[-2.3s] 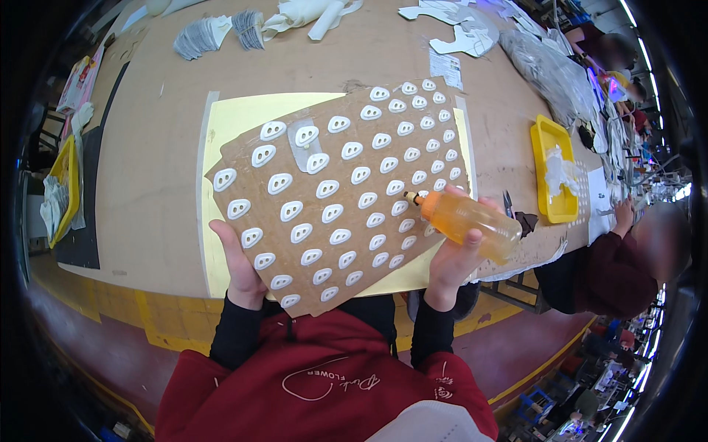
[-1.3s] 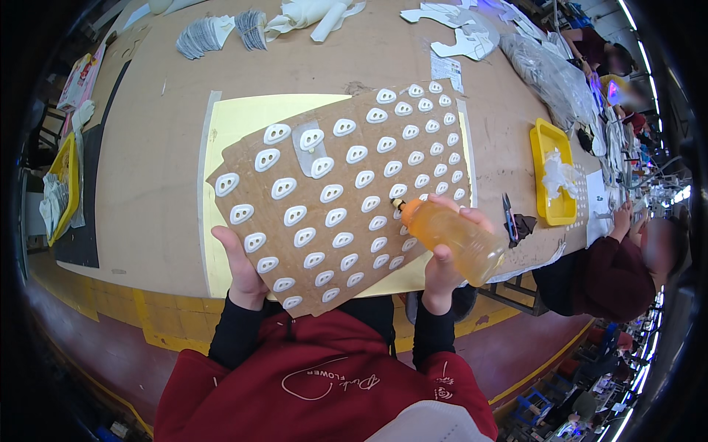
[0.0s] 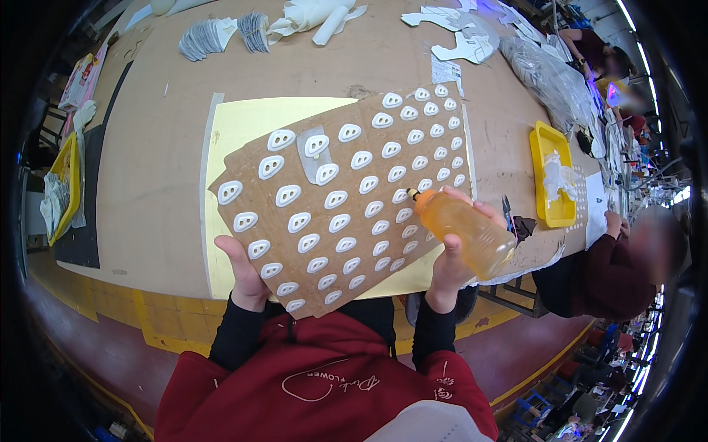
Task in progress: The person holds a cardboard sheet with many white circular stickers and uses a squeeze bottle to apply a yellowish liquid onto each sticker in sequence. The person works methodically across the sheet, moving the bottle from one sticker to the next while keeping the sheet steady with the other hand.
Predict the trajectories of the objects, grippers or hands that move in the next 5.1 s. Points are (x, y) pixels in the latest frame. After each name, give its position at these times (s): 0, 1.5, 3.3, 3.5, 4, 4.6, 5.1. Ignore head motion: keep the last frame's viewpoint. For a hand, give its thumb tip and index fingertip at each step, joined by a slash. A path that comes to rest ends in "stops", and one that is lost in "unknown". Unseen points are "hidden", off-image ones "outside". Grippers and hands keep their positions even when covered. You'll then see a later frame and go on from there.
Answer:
squeeze bottle of yellowish liquid: (464, 230) (470, 206) (462, 208) (468, 193) (463, 199) (458, 159) (505, 228)
right hand: (448, 240)/(479, 201) (479, 216)/(486, 177) (446, 217)/(478, 173) (472, 198)/(483, 164) (433, 204)/(476, 170) (474, 147)/(462, 137) (531, 231)/(507, 207)

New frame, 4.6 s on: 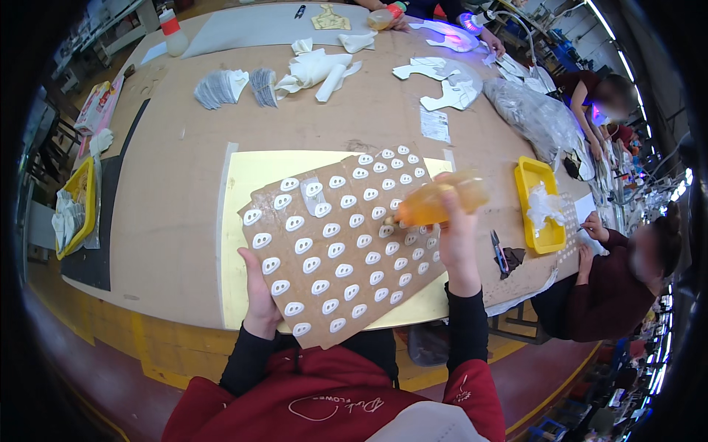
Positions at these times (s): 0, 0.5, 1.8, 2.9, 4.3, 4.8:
squeeze bottle of yellowish liquid: (439, 201) (493, 260) (505, 272) (443, 195) (417, 218) (417, 212)
left hand: (240, 249)/(277, 224) (162, 363)/(204, 297) (242, 229)/(237, 207) (240, 232)/(261, 216) unknown
right hand: (451, 189)/(443, 181) (518, 260)/(494, 241) (529, 274)/(507, 249) (453, 197)/(452, 169) (401, 250)/(420, 197) (392, 241)/(413, 189)

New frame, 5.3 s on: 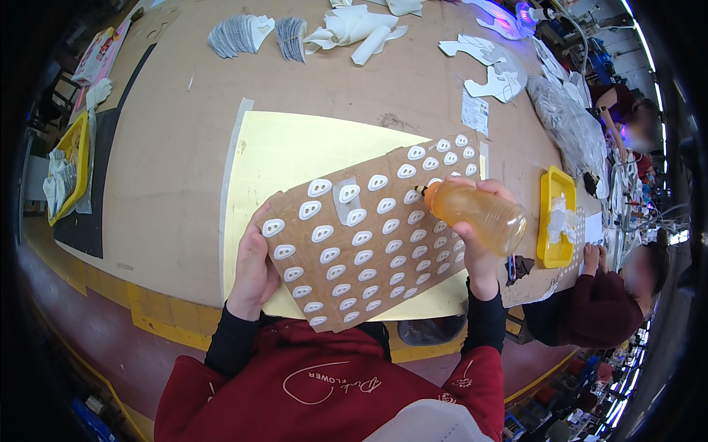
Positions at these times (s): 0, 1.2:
squeeze bottle of yellowish liquid: (473, 214) (494, 192)
right hand: (445, 230)/(480, 184) (515, 192)/(494, 165)

